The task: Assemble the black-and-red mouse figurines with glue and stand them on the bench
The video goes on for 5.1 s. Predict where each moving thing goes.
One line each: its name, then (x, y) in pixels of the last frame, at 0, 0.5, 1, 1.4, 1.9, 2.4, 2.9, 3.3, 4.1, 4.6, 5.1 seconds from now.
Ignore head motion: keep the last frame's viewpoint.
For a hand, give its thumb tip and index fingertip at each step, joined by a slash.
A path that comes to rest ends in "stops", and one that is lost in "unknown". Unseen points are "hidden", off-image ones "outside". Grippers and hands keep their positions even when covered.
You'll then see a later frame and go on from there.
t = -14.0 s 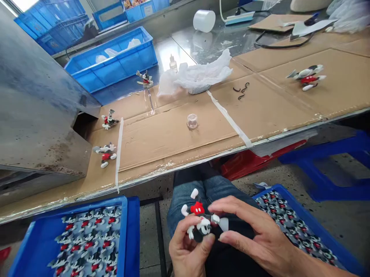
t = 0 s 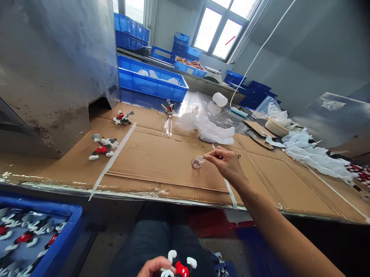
black-and-red mouse figurine: hidden hidden (166, 254) (173, 256) (172, 266) (170, 272) (170, 274) outside (177, 276) outside outside
thin glue applicator: (202, 158) (212, 157) (204, 187) (196, 219) (183, 275) outside outside (179, 272) hidden hidden (186, 253)
right hand: (203, 154)/(206, 159) (212, 155)/(214, 161) (195, 241)/(197, 251) (188, 256)/(188, 265) (188, 265)/(186, 275) (186, 266)/(186, 275) (185, 268)/outside (185, 276)/outside (189, 258)/(186, 256) (189, 271)/outside outside

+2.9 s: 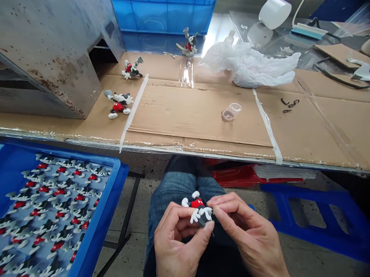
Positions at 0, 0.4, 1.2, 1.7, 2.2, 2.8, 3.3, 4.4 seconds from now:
black-and-red mouse figurine: (199, 210) (199, 213) (206, 213) (210, 235) (213, 239) (215, 240) (214, 243) (221, 254)
thin glue applicator: (208, 215) (208, 210) hidden hidden (215, 197) (219, 199) (221, 198) (223, 206)
left hand: (211, 222)/(203, 218) (211, 225)/(205, 222) (208, 226)/(186, 201) (224, 246)/(211, 227) (222, 245)/(217, 234) (227, 250)/(214, 234) (228, 254)/(214, 237) (222, 255)/(223, 248)
right hand: (214, 208)/(215, 216) (214, 213)/(214, 220) (219, 201)/(215, 199) (219, 211)/(215, 219) (219, 216)/(221, 232) (225, 207)/(214, 222) (219, 218)/(222, 235) (230, 222)/(221, 238)

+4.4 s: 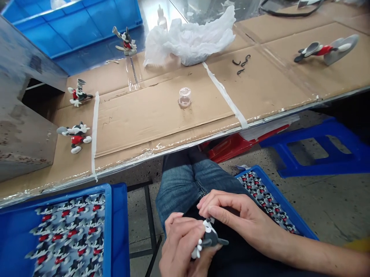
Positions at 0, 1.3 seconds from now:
black-and-red mouse figurine: (207, 237) (194, 226)
left hand: (212, 236)/(209, 230) (195, 230)/(211, 241)
right hand: (207, 205)/(206, 222) (213, 212)/(203, 215)

